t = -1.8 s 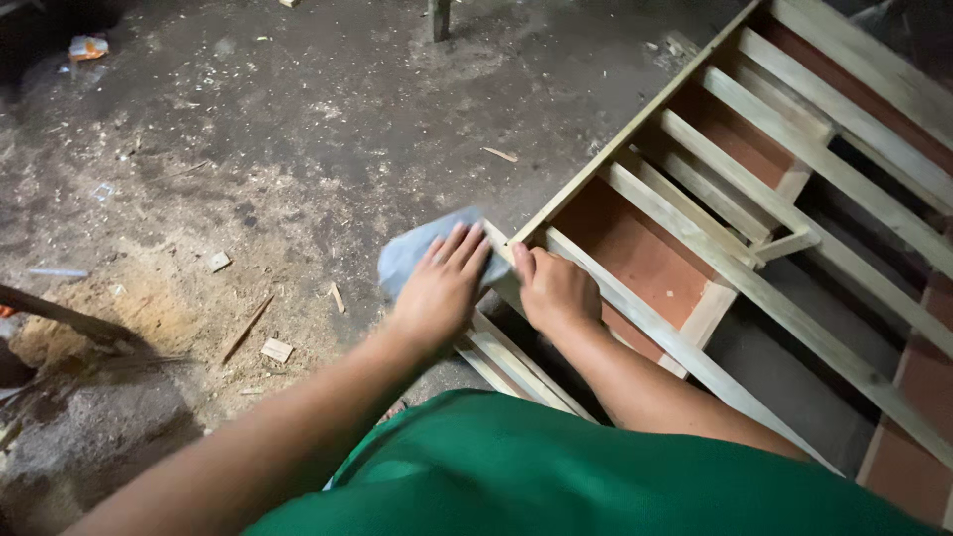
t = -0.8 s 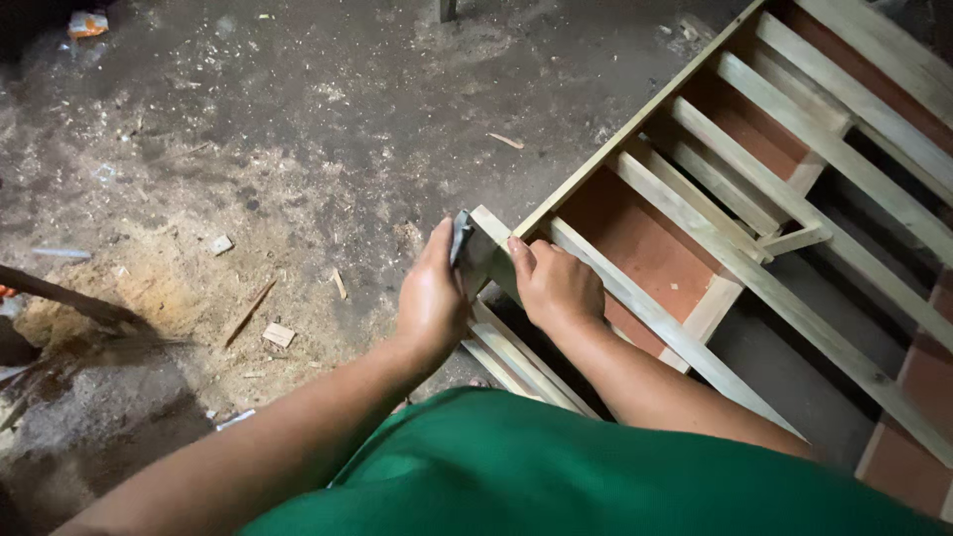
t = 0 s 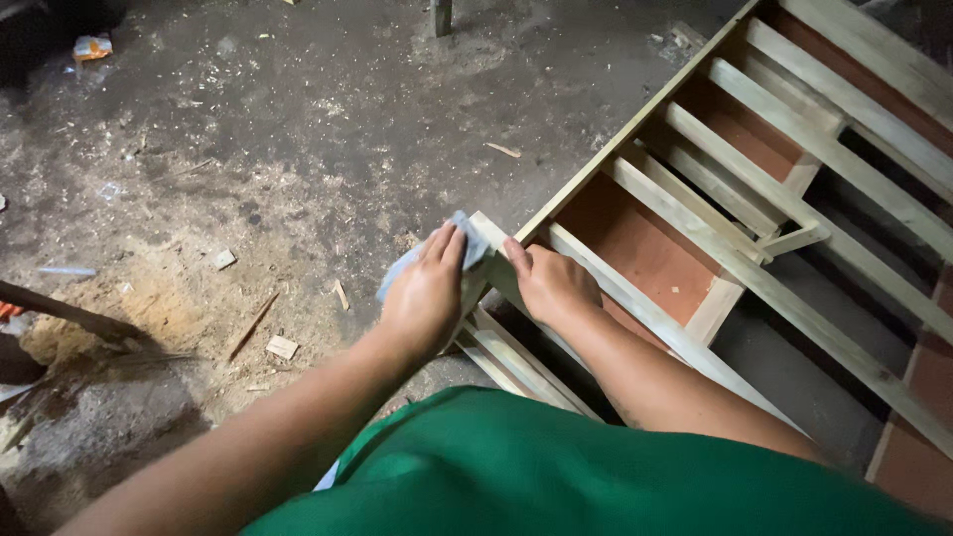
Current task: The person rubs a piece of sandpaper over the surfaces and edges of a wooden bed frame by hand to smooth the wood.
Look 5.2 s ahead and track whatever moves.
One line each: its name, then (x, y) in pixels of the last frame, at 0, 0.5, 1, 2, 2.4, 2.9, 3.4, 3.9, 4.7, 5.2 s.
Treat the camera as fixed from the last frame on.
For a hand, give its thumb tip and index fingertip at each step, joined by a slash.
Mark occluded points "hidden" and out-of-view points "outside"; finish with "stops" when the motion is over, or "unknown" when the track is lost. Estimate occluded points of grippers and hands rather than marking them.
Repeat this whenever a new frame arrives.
folded gray sandpaper sheet: (439, 250) (453, 249) (426, 222) (451, 227) (452, 233) (439, 214) (450, 242) (445, 240) (396, 245) (397, 245)
left hand: (455, 273)/(456, 229) (436, 279)/(441, 241) (422, 222)/(429, 214) (495, 248)/(502, 208) (490, 266)/(502, 219) (447, 244)/(456, 217) (491, 263)/(501, 219) (480, 277)/(485, 222) (359, 210)/(385, 230) (363, 217)/(391, 232)
right hand: (511, 242)/(526, 265) (510, 243)/(525, 265) (512, 242)/(528, 267) (529, 246)/(530, 262) stops

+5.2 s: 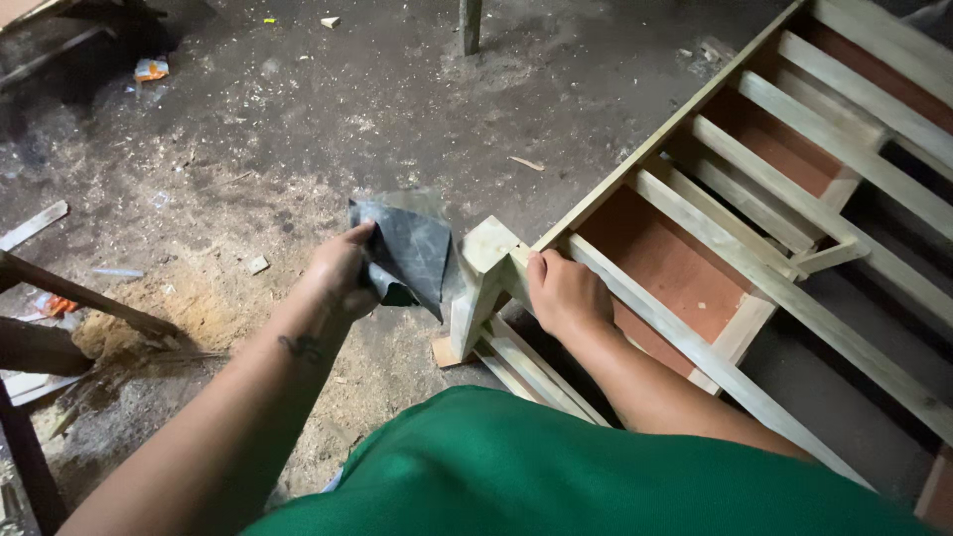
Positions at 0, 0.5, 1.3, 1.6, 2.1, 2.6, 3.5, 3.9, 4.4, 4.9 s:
folded gray sandpaper sheet: (405, 250) (427, 267) (467, 234) (490, 234) (484, 255) (463, 249) (505, 219) (505, 227) (471, 230) (475, 232)
left hand: (372, 222)/(400, 238) (405, 234)/(405, 239) (493, 272)/(488, 225) (485, 261)/(485, 216) (471, 288)/(475, 234) (434, 262)/(444, 245) (486, 253)/(499, 214) (496, 255)/(500, 217) (493, 267)/(503, 227) (476, 262)/(494, 225)

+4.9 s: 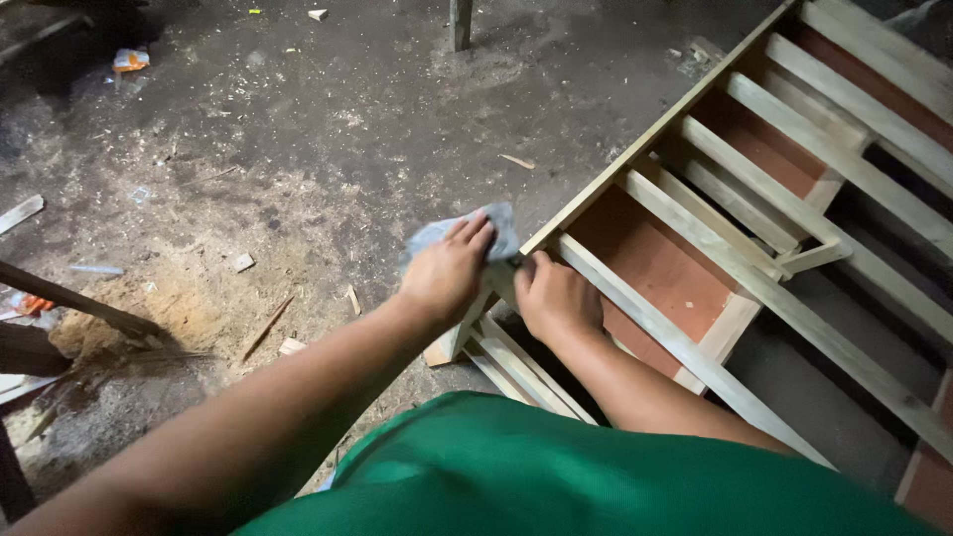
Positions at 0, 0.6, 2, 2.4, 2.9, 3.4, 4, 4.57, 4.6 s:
folded gray sandpaper sheet: (468, 232) (500, 213) (511, 218) (499, 217) (503, 223) (498, 225) (498, 227) (331, 311) (344, 298)
left hand: (468, 262)/(487, 226) (474, 228)/(483, 193) (498, 245)/(491, 229) (488, 253)/(481, 220) (490, 246)/(488, 230) (489, 244)/(488, 218) (480, 252)/(485, 211) (309, 301)/(310, 298) (319, 287)/(321, 282)

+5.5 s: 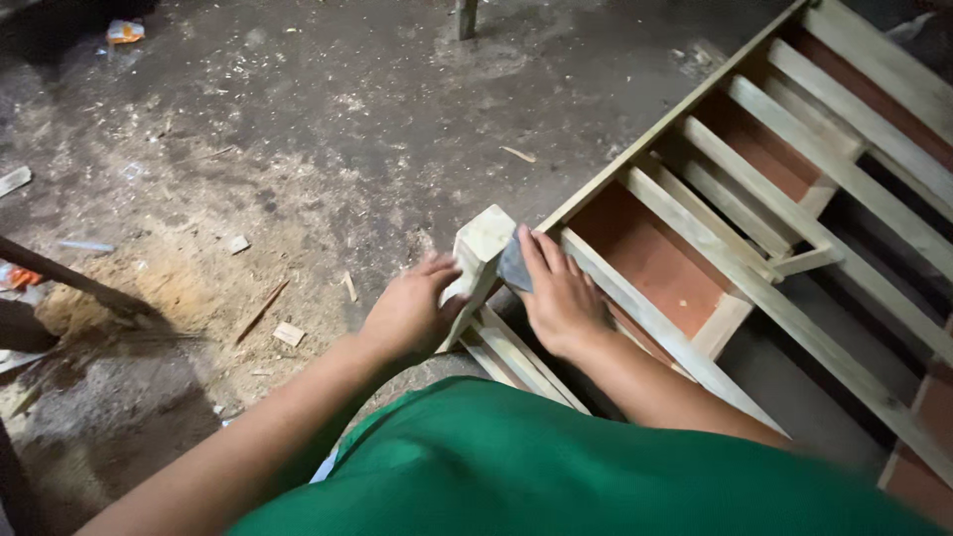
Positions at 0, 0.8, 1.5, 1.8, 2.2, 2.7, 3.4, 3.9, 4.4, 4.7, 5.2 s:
folded gray sandpaper sheet: (514, 261) (504, 252) (599, 329) (630, 365) (673, 414) (730, 479) (761, 396) (637, 386) (746, 473) outside outside
left hand: (464, 303)/(455, 273) (462, 258)/(460, 245) (511, 258)/(488, 210) (494, 253)/(489, 226) (492, 233)/(480, 215) (492, 229)/(478, 213) (495, 227)/(479, 214) (503, 229)/(485, 212) (608, 299)/(593, 272) (708, 380)/(649, 376) (698, 403)/(652, 384)
right hand: (529, 282)/(521, 223) (499, 269)/(500, 210) (578, 327)/(594, 315) (584, 348)/(592, 342) (641, 383)/(649, 387) (702, 422)/(705, 428) (839, 367)/(807, 373) (614, 344)/(617, 359) (704, 433)/(708, 440) outside outside

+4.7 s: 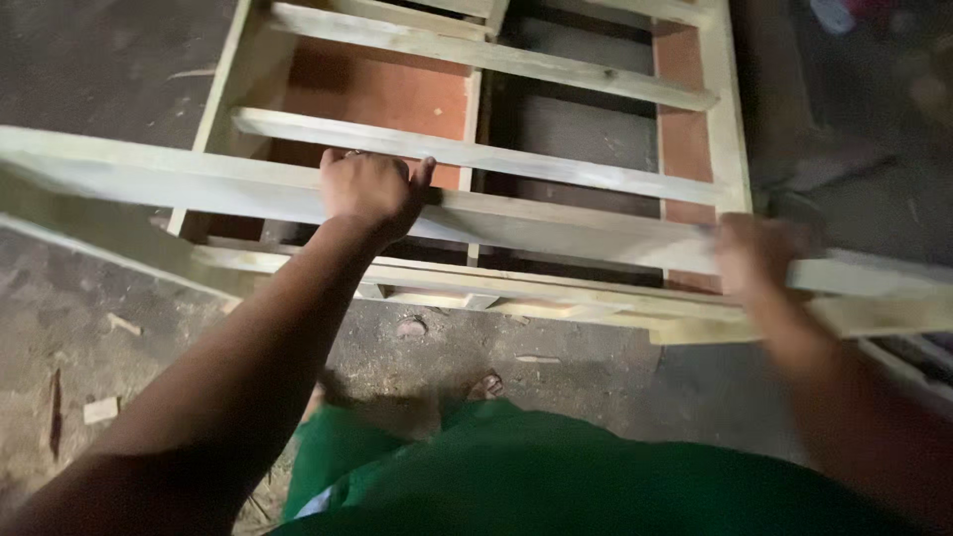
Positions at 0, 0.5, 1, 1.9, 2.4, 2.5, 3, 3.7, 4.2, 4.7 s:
folded gray sandpaper sheet: (759, 238) (730, 242) (705, 236) hidden hidden hidden (677, 236) (506, 210) (364, 171) (280, 138)
left hand: (427, 164)/(393, 198) (442, 190)/(403, 204) (433, 161)/(400, 204) (431, 160)/(407, 147) (434, 160)/(404, 150) (434, 158)/(404, 151) (418, 150)/(390, 167) (294, 189)/(295, 181) (155, 321)/(169, 309) (26, 414)/(56, 399)
right hand: (592, 219)/(600, 222) (688, 218)/(688, 220) (666, 218)/(657, 220) (470, 224)/(473, 235) (635, 242)/(636, 243) (546, 236)/(546, 242) (644, 222)/(641, 231) (489, 215)/(510, 201) (347, 178)/(383, 160) (275, 140)/(312, 147)

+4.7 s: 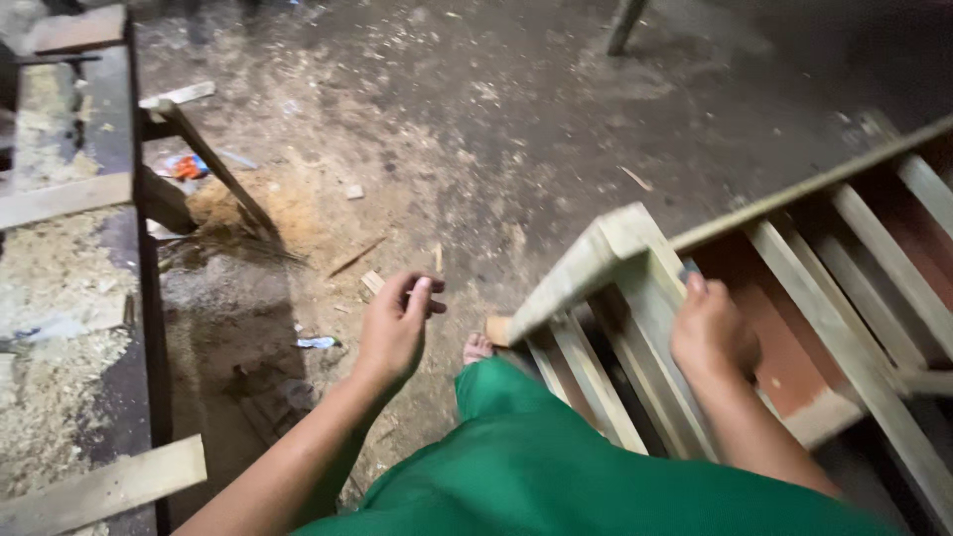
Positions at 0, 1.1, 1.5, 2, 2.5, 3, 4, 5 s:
folded gray sandpaper sheet: (692, 274) (485, 118) (433, 80) (435, 87) (455, 111) (449, 122) (503, 58) (762, 3)
left hand: (426, 283)/(436, 286) (492, 102)/(493, 111) (431, 90)/(433, 105) (430, 93)/(440, 101) (444, 122)/(450, 132) (443, 134)/(447, 145) (495, 48)/(496, 59) outside
right hand: (694, 277)/(699, 295) (525, 71)/(500, 89) (462, 34)/(445, 56) (462, 42)/(448, 63) (476, 72)/(464, 92) (469, 78)/(459, 96) (508, 45)/(515, 49) outside/(768, 7)

